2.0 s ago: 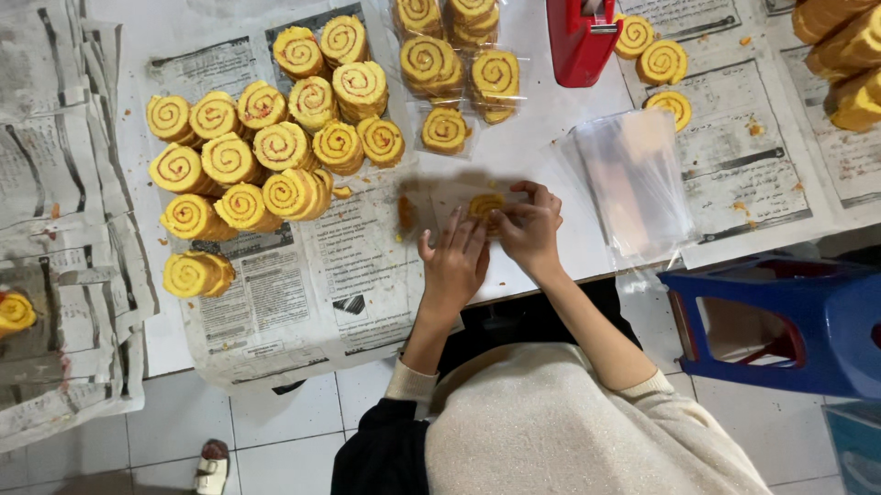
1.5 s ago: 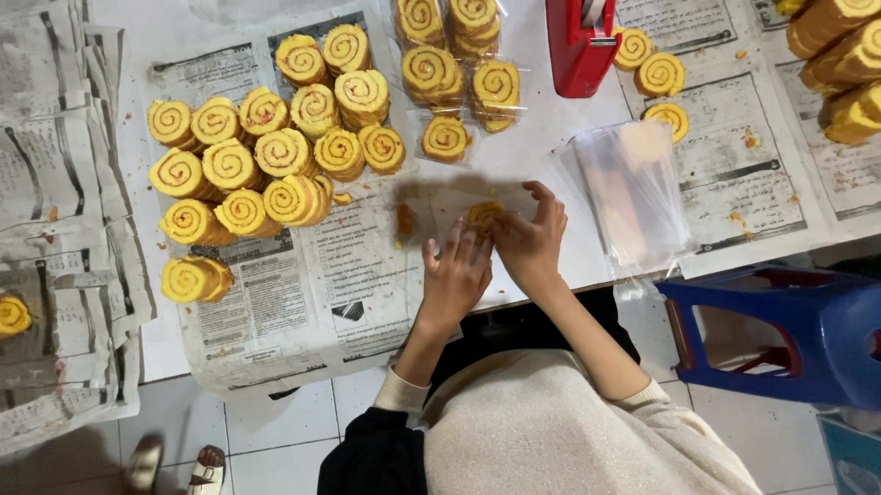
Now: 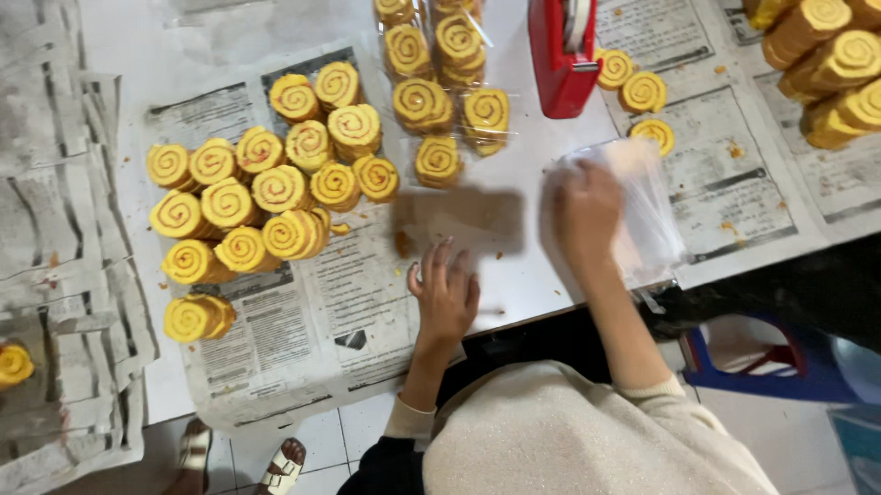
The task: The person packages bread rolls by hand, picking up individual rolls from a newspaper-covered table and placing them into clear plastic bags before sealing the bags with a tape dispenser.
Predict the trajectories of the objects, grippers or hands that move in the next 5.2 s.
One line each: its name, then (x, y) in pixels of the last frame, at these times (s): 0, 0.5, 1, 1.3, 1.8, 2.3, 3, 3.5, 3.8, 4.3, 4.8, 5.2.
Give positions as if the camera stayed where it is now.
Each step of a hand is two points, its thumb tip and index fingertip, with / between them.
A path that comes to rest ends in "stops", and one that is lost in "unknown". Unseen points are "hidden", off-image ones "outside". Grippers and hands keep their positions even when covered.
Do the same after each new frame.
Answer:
yellow swirl roll slice: (376, 176) (376, 176) (376, 176) (376, 176) (376, 176) (376, 176) (371, 175) (468, 238) (468, 263) (468, 275) stops
clear plastic wrapper: hidden hidden (613, 211) (621, 211) (458, 255) (438, 264) (435, 257) (457, 263) (462, 264) (469, 262) (473, 277) (470, 267)
left hand: (475, 274)/(467, 252) (466, 269)/(462, 252) (466, 270)/(464, 255) (465, 271)/(466, 257) (484, 303)/(476, 281) (476, 304)/(467, 285) (472, 303)/(463, 286) (469, 304)/(465, 286) (468, 304)/(465, 287) (473, 314)/(466, 303) (493, 333)/(480, 312) (460, 283)/(459, 283)
right hand: (564, 176)/(570, 176) (618, 213)/(646, 188) (631, 206)/(644, 210) (657, 199)/(678, 202) (477, 231)/(485, 232) (388, 204)/(377, 167) (388, 197)/(385, 158) (474, 260)/(472, 209) (482, 282)/(465, 239) (502, 306)/(491, 273) (498, 302)/(499, 294) (488, 293)/(478, 283)

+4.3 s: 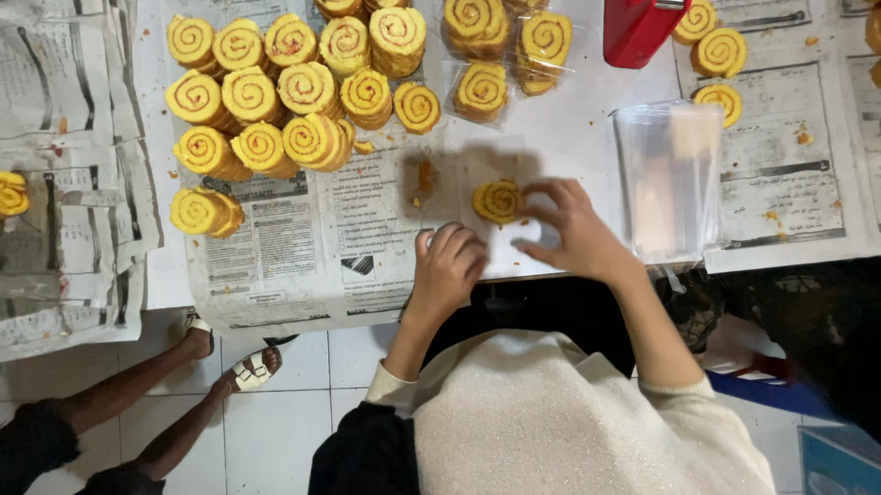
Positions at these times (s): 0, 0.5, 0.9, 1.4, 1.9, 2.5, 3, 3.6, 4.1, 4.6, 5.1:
yellow swirl roll slice: (498, 201) (498, 201) (495, 215) (497, 210) (496, 213) (497, 214) (502, 215) (506, 203) (516, 198) (525, 187) (529, 188)
clear plastic wrapper: (493, 206) (495, 221) (494, 209) (495, 202) (493, 201) (496, 213) (500, 215) (505, 204) (513, 200) (522, 189) (522, 190)
left hand: (487, 260)/(481, 248) (504, 282)/(495, 258) (481, 224)/(479, 225) (498, 246)/(503, 223) (495, 240)/(501, 218) (489, 234)/(487, 218) (495, 235)/(501, 228) (493, 230)/(497, 214) (490, 219)/(497, 215) (502, 211)/(509, 210) (502, 215)/(509, 211)
right hand: (520, 255)/(515, 219) (516, 251)/(518, 243) (508, 239)/(500, 226) (515, 233)/(502, 227) (500, 165)/(500, 159) (509, 227)/(503, 227) (517, 214)/(514, 208) (508, 223)/(501, 217) (518, 224)/(512, 216) outside outside

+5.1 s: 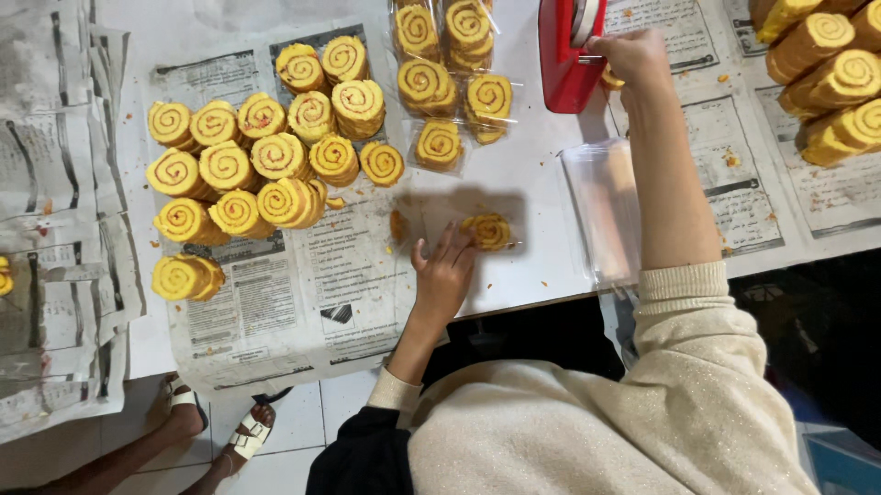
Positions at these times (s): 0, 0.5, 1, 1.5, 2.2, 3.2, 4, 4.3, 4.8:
yellow swirl roll slice: (486, 231) (486, 230) (485, 230) (483, 229) (483, 229) (439, 126) (431, 137) stops
clear plastic wrapper: (486, 231) (486, 230) (485, 230) (483, 229) (483, 229) (439, 126) (431, 137) stops
clear plastic wrapper: hidden hidden hidden hidden hidden hidden hidden (607, 202) (504, 250)
left hand: (470, 256)/(477, 252) (471, 255)/(475, 251) (472, 251)/(476, 245) (472, 253)/(477, 249) (473, 257)/(486, 252) (456, 261)/(459, 241) (462, 256)/(466, 247) (460, 256)/(466, 249) (518, 291)/(515, 242)
right hand: (585, 42)/(595, 43) (585, 65)/(584, 84) (532, 148)/(549, 132) (487, 245)/(490, 249) (489, 241)/(492, 238) (447, 124)/(452, 121) (587, 228)/(596, 209) (587, 224)/(591, 211) (563, 210)/(548, 182)

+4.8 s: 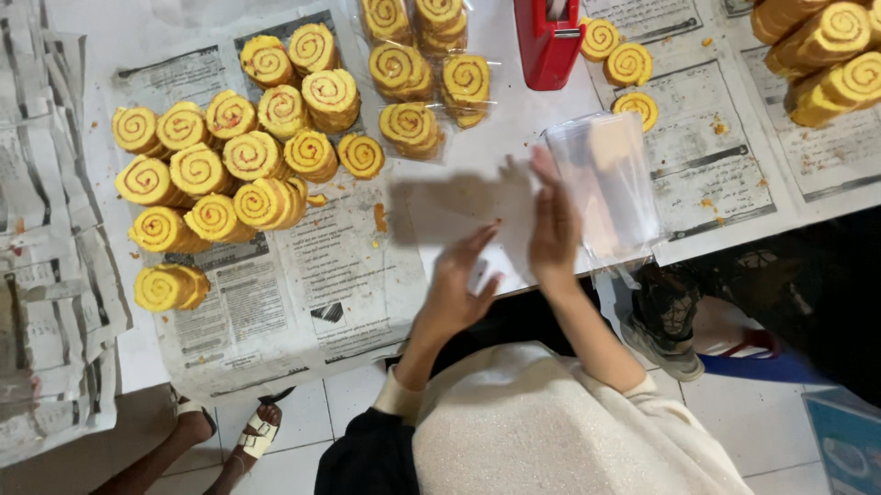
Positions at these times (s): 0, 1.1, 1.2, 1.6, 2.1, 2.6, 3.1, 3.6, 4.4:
yellow swirl roll slice: (361, 155) (361, 155) (361, 155) (361, 155) (355, 161) (445, 205) (459, 220) stops
clear plastic wrapper: (489, 234) (431, 214) (433, 211) (425, 223) (426, 222) (429, 223) (442, 223) (443, 223) (458, 231)
left hand: (506, 274)/(500, 225) (431, 253)/(425, 223) (445, 258)/(440, 237) (454, 266)/(446, 238) (454, 265)/(441, 240) (451, 264)/(439, 245) (454, 268)/(445, 255) (467, 291)/(446, 258) (477, 273)/(453, 252)
right hand: (546, 189)/(529, 160) (456, 247)/(451, 232) (460, 249)/(462, 234) (398, 170)/(385, 160) (354, 160)/(357, 148) (453, 237)/(435, 175) (470, 245)/(453, 195) (466, 246)/(461, 190) (492, 247)/(487, 241)

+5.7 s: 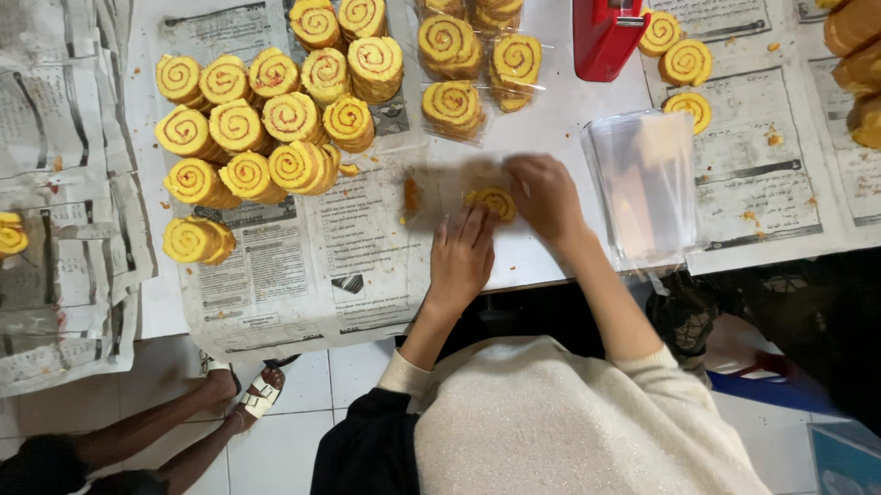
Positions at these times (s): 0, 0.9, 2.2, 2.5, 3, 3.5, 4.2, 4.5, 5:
left hand: (490, 239)/(496, 215) (492, 240)/(495, 213) (479, 210)/(487, 212) (483, 212)/(486, 213) (481, 211)/(487, 213) (485, 211)/(488, 214) (478, 212)/(486, 212) (484, 211)/(487, 206) (487, 216)/(490, 212)
right hand: (510, 175)/(504, 167) (499, 215)/(498, 210) (608, 112)/(614, 90) outside/(623, 24) outside (630, 20)/(631, 35) (623, 42)/(617, 54) (603, 55)/(607, 59) (498, 209)/(503, 206)

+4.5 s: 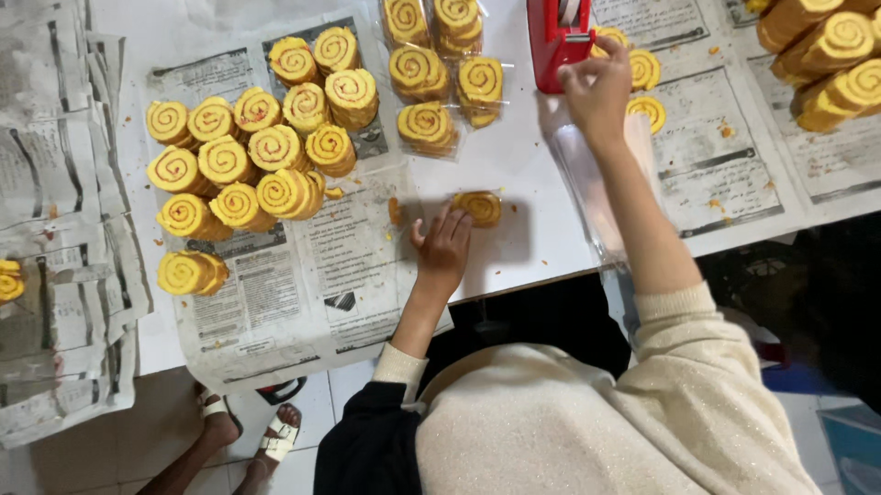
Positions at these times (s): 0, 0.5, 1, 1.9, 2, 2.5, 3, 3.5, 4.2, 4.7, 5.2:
yellow swirl roll slice: (476, 209) (478, 204) (476, 206) (474, 203) (474, 203) (481, 195) (426, 122) (428, 113) stops
clear plastic wrapper: (476, 209) (478, 204) (476, 206) (474, 203) (474, 203) (481, 195) (429, 125) (428, 115) stops
clear plastic wrapper: hidden hidden hidden hidden hidden hidden hidden hidden (612, 181) (608, 181) (552, 225)
left hand: (468, 222)/(471, 217) (471, 226)/(473, 223) (465, 244)/(482, 225) (464, 251)/(476, 230) (465, 250)/(478, 228) (484, 220)/(445, 188) (414, 130)/(377, 120) (432, 167)/(400, 140) (470, 204)/(477, 200) (467, 203)/(475, 201) (485, 216)/(487, 196)
right hand: (562, 70)/(566, 73) (481, 219)/(486, 216) (479, 218)/(485, 213) (480, 205)/(482, 184) (477, 204)/(480, 184) (481, 195)/(496, 173) (493, 192)/(506, 160) (504, 190)/(500, 192) (615, 207)/(635, 191) (643, 200)/(667, 179) (601, 198)/(607, 177)

